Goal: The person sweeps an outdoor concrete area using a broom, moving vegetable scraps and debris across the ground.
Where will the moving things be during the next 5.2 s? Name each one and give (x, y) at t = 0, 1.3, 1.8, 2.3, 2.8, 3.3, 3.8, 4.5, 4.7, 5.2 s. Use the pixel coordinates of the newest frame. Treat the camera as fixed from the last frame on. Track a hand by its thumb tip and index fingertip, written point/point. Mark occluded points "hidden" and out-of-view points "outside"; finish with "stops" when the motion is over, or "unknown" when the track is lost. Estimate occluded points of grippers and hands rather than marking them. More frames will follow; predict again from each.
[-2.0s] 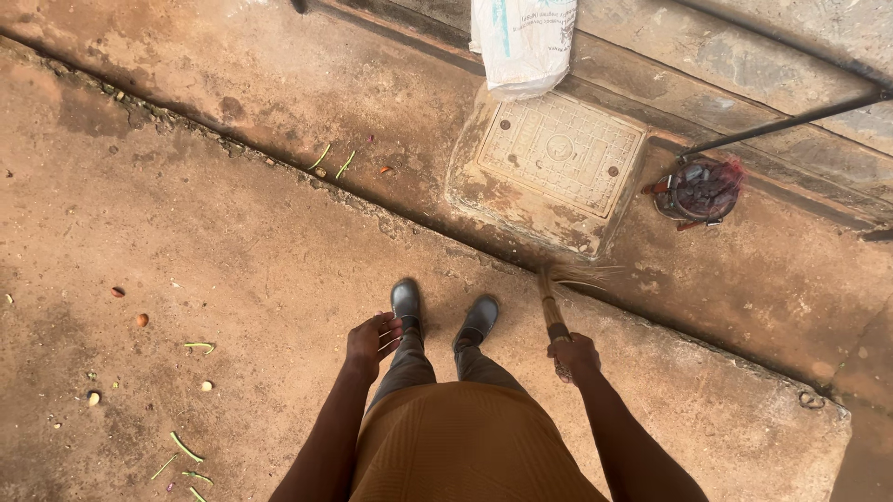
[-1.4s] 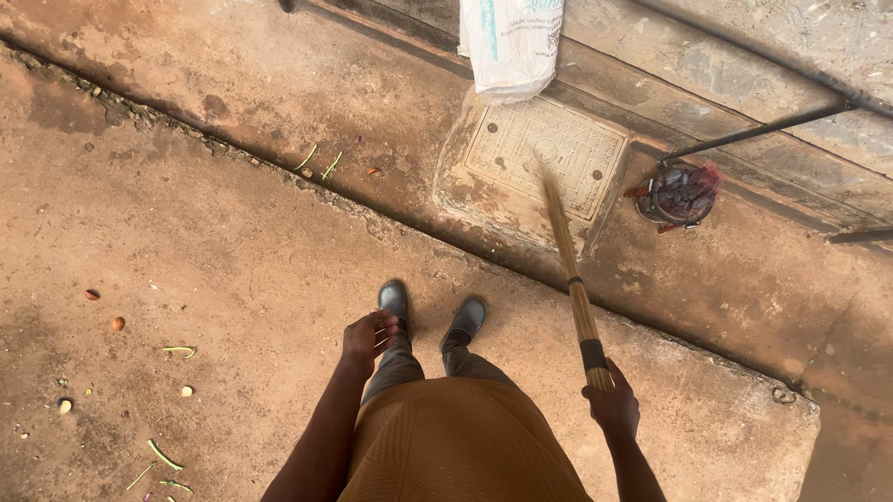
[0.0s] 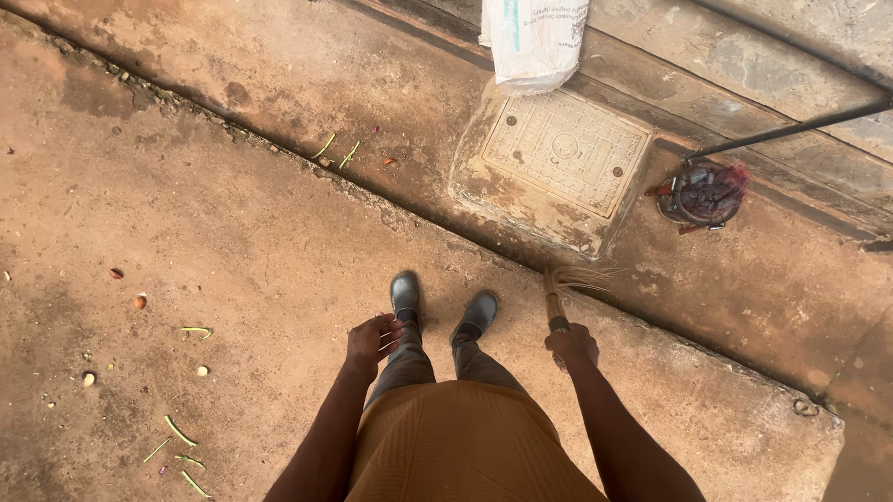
straw hand broom: (555, 304) (491, 249) (621, 287) (484, 278) (561, 258) (506, 280) (566, 266) (446, 253) (452, 238) (508, 256)
left hand: (380, 315)/(393, 318) (379, 317)/(392, 321) (378, 318)/(391, 321) (378, 321)/(391, 324) (377, 319)/(391, 321) (380, 319)/(392, 322) (378, 318)/(391, 322) (432, 299)/(444, 309) (502, 291)/(504, 312) (464, 293)/(461, 296)
right hand: (547, 343)/(565, 331) (550, 303)/(547, 270) (605, 367)/(633, 345) (507, 337)/(516, 311) (556, 360)/(579, 330) (525, 361)/(541, 338) (546, 359)/(571, 333) (491, 331)/(502, 299) (486, 326)/(505, 299) (524, 281)/(517, 272)

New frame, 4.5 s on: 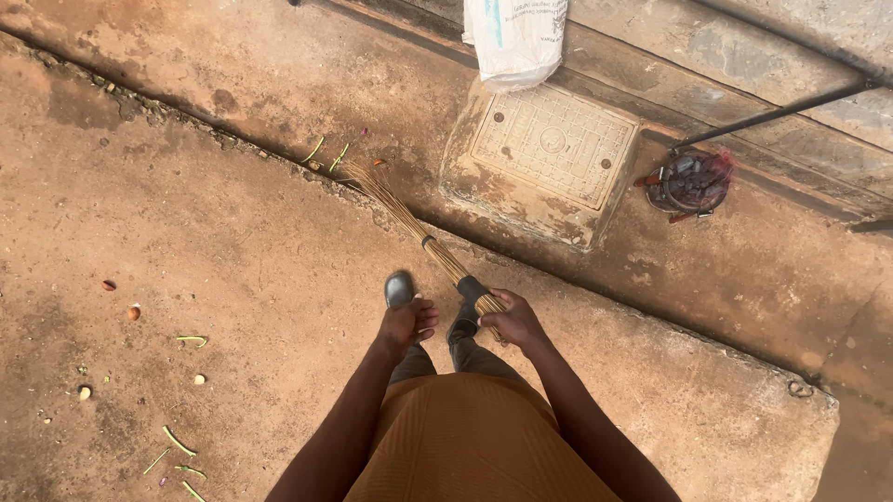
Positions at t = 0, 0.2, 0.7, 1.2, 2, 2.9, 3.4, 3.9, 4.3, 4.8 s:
straw hand broom: (434, 248) (439, 233) (496, 249) (332, 191) (346, 207) (345, 197) (418, 209) (339, 177) (403, 184) (337, 157)
green bean pod: (314, 149) (314, 149) (314, 149) (291, 122) (166, 26) stops
green bean pod: (339, 158) (339, 158) (339, 158) (310, 130) (193, 42) stops
small reddish-brown vegetable scrap: (378, 162) (378, 162) (378, 162) (378, 162) (378, 162) (136, 19) outside stops
left hand: (421, 294)/(434, 304) (490, 284)/(493, 305) (453, 287)/(451, 291) (364, 216)/(367, 221) (348, 244)/(339, 252) (348, 239)/(348, 245) (362, 276)/(368, 261) (359, 218)/(363, 221) (378, 255)/(380, 258) (358, 223)/(361, 228)
right hand: (481, 324)/(492, 292) (475, 319)/(494, 292) (511, 273)/(505, 264) (501, 236)/(495, 231) (474, 225)/(471, 222) (481, 226)/(474, 227) (478, 235)/(471, 236) (485, 247)/(477, 247) (477, 242)/(469, 242) (496, 262)/(489, 262)

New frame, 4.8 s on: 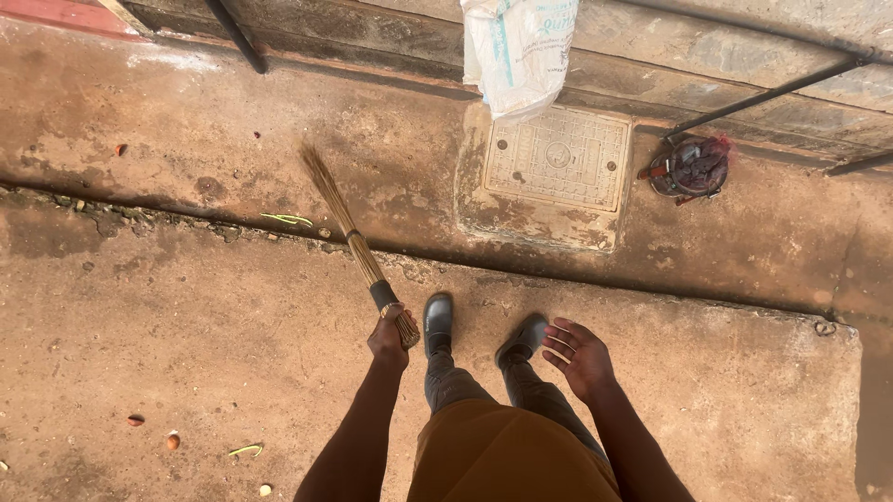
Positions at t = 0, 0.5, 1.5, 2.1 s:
straw hand broom: (357, 243) (390, 279) (337, 281) (376, 263)
left hand: (399, 307)/(401, 309) (398, 323)/(399, 326) (370, 314)/(373, 317) (365, 324)/(363, 330)
right hand: (571, 323)/(557, 321) (555, 318)/(542, 315) (545, 326)/(535, 323) (521, 306)/(507, 301)

